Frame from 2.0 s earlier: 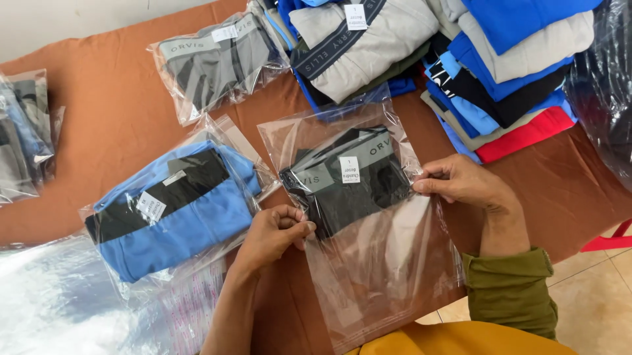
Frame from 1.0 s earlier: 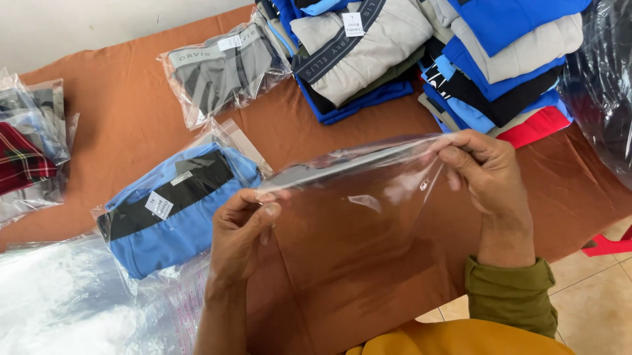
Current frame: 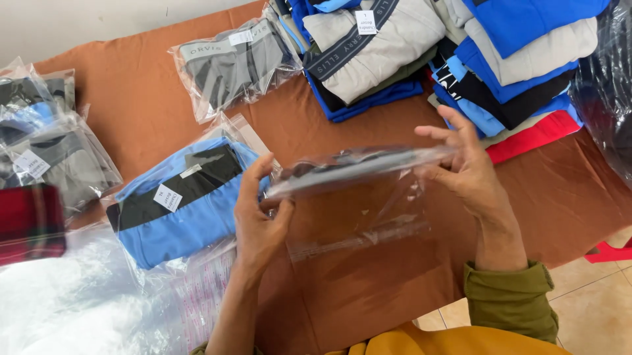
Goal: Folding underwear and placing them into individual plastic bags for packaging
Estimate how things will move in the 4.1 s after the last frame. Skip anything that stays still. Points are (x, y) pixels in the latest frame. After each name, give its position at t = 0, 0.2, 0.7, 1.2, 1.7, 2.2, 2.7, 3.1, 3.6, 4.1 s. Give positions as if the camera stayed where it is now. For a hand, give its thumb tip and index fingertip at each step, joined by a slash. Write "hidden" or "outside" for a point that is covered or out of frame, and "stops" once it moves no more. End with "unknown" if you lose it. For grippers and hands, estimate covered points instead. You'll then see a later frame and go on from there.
bagged black Orvis underwear: (354, 172) (355, 178) (356, 180) (358, 192) (358, 191) (357, 194) (358, 183) (357, 176) (354, 166) (347, 174)
left hand: (289, 194)/(272, 156) (293, 193)/(295, 184) (298, 203)/(307, 202) (333, 222)/(327, 195) (329, 209)/(305, 181) (323, 216)/(295, 192) (325, 207)/(291, 182) (324, 205)/(286, 180) (335, 224)/(323, 211) (332, 205)/(346, 207)
right hand: (419, 167)/(435, 118) (415, 166)/(412, 150) (416, 180)/(411, 168) (435, 195)/(411, 175) (422, 178)/(428, 158) (424, 189)/(420, 191) (422, 186)/(423, 170) (422, 173)/(426, 158) (418, 167)/(417, 155) (405, 181)/(398, 162)

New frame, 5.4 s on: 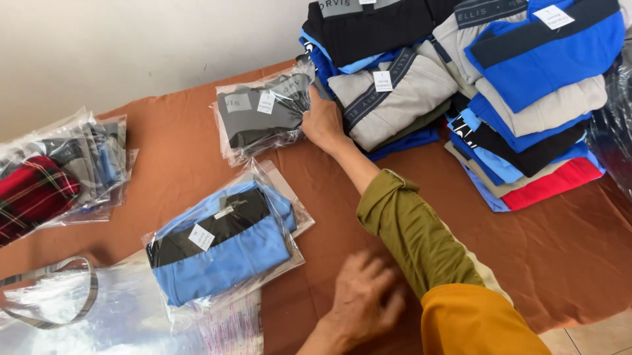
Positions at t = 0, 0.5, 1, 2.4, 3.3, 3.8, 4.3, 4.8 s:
clear plastic bag: hidden hidden hidden hidden hidden (139, 350) (138, 344) (242, 225)
left hand: (398, 289)/(395, 270) (381, 260)/(351, 220) (377, 258)/(353, 222) (382, 258)/(354, 220) (364, 245)/(349, 217) (379, 255)/(354, 218) (380, 255)/(354, 218) (381, 261)/(361, 229)
right hand: (312, 112)/(312, 88) (291, 133)/(296, 113) (290, 234)/(277, 207) (363, 197)/(358, 185) (284, 265)/(275, 257) outside/(180, 348) (186, 340)/(190, 342) (320, 231)/(320, 229)

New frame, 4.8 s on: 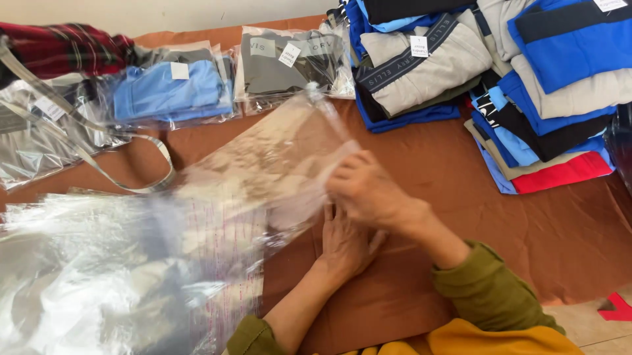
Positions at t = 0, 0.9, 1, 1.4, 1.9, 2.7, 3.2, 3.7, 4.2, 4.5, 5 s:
clear plastic bag: (257, 177) (338, 179) (338, 179) (344, 174) (346, 176) (325, 188) (339, 173) (342, 180) (344, 177) (344, 181) (343, 188)
left hand: (385, 235)/(369, 202) (386, 222)/(374, 206) (384, 222)/(370, 198) (370, 217)/(380, 216) (388, 229)/(392, 260) (388, 235)/(387, 222) (368, 233)/(384, 204) (381, 237)/(394, 215) (382, 236)/(394, 212) (386, 240)/(400, 216) (400, 255)/(408, 248)
right hand: (332, 196)/(334, 193) (426, 142)/(441, 120) (419, 147)/(419, 135) (438, 146)/(432, 138) (430, 148)/(430, 150) (420, 156)/(417, 168) (441, 166)/(439, 153) (430, 158)/(426, 155) (468, 136)/(453, 111) (444, 85)/(439, 91) (436, 76)/(434, 81)

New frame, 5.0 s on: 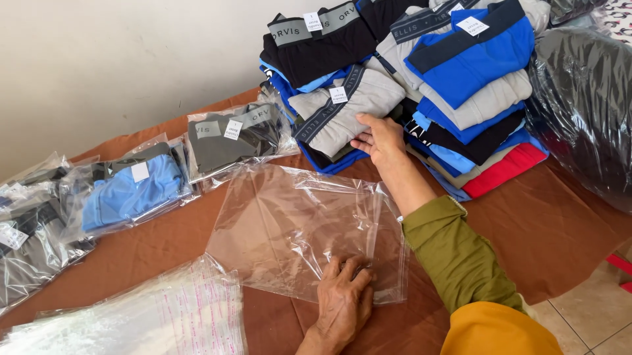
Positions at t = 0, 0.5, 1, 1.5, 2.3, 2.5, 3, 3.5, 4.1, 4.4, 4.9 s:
clear plastic bag: (309, 234) (317, 238) (317, 256) (322, 254) (322, 254) (322, 254) (322, 254) (322, 254) (322, 254) (322, 254) (311, 249)
light gray underwear with navy waistband: (347, 109) (345, 114) (344, 111) (330, 238) (331, 224) (331, 231) (325, 227) (329, 222) (315, 228) (311, 225) (320, 209)
left hand: (370, 286)/(374, 277) (374, 311)/(376, 278) (370, 291)/(367, 271) (275, 236)/(308, 237) (288, 239)/(308, 237) (290, 233)/(306, 230) (309, 247)/(314, 240) (306, 235)/(308, 235) (310, 238)/(319, 243) (308, 238)/(320, 240) (305, 244)/(285, 224)
right hand: (360, 115)/(362, 118) (352, 122)/(361, 118) (351, 123)/(347, 122) (344, 248)/(352, 240) (347, 184)/(350, 179) (346, 194)/(350, 184) (341, 193)/(346, 180) (346, 195)/(349, 190) (328, 230)/(321, 213) (315, 262)/(313, 221) (335, 219)/(327, 196)

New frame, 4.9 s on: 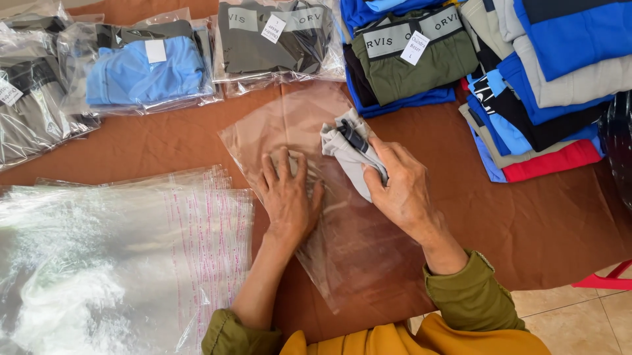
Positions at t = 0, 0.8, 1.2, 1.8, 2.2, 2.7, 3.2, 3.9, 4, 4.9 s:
clear plastic bag: (321, 189) (299, 166) (295, 169) (315, 187) (320, 203) (318, 178) (312, 162) (302, 148) (304, 150) (325, 165)
light gray underwear with navy waistband: (355, 153) (354, 158) (366, 162) (362, 236) (388, 218) (383, 220) (364, 204) (331, 176) (328, 170) (327, 167)
left hand: (319, 182)/(301, 155) (349, 229)/(328, 205) (346, 224)/(338, 225) (327, 218)/(326, 210) (351, 268)/(341, 256) (344, 204)/(345, 193) (355, 183)/(356, 176) (363, 209)/(368, 186) (370, 218)/(376, 194) (346, 234)/(312, 176)
right hand: (366, 168)/(367, 139) (364, 172)/(370, 136) (386, 180)/(387, 147) (399, 245)/(388, 216) (426, 240)/(418, 211) (418, 235)/(410, 208) (384, 226)/(379, 198) (353, 205)/(350, 186) (350, 204)/(351, 177) (339, 172)/(338, 144)

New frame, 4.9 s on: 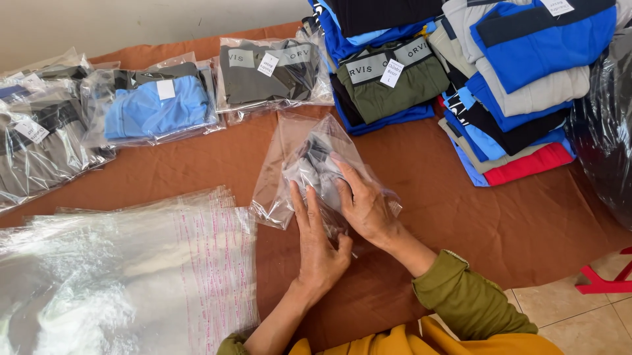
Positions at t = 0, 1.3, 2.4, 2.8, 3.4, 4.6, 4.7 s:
clear plastic bag: (318, 176) (316, 176) (313, 176) (306, 176) (309, 183) (314, 200) (312, 196)
light gray underwear with navy waistband: (319, 176) (328, 178) (327, 183) (318, 180) (320, 185) (320, 205) (318, 202)
left hand: (341, 236)/(306, 184) (366, 204)/(351, 155) (392, 278)/(383, 210) (385, 279)/(375, 213) (385, 279)/(374, 227) (255, 170)/(230, 154) (253, 170)/(228, 155)
right hand: (330, 180)/(328, 155) (357, 220)/(342, 201) (326, 243)/(314, 215) (326, 242)/(313, 209) (355, 146)/(355, 132) (358, 142)/(356, 147) (359, 140)/(357, 148)

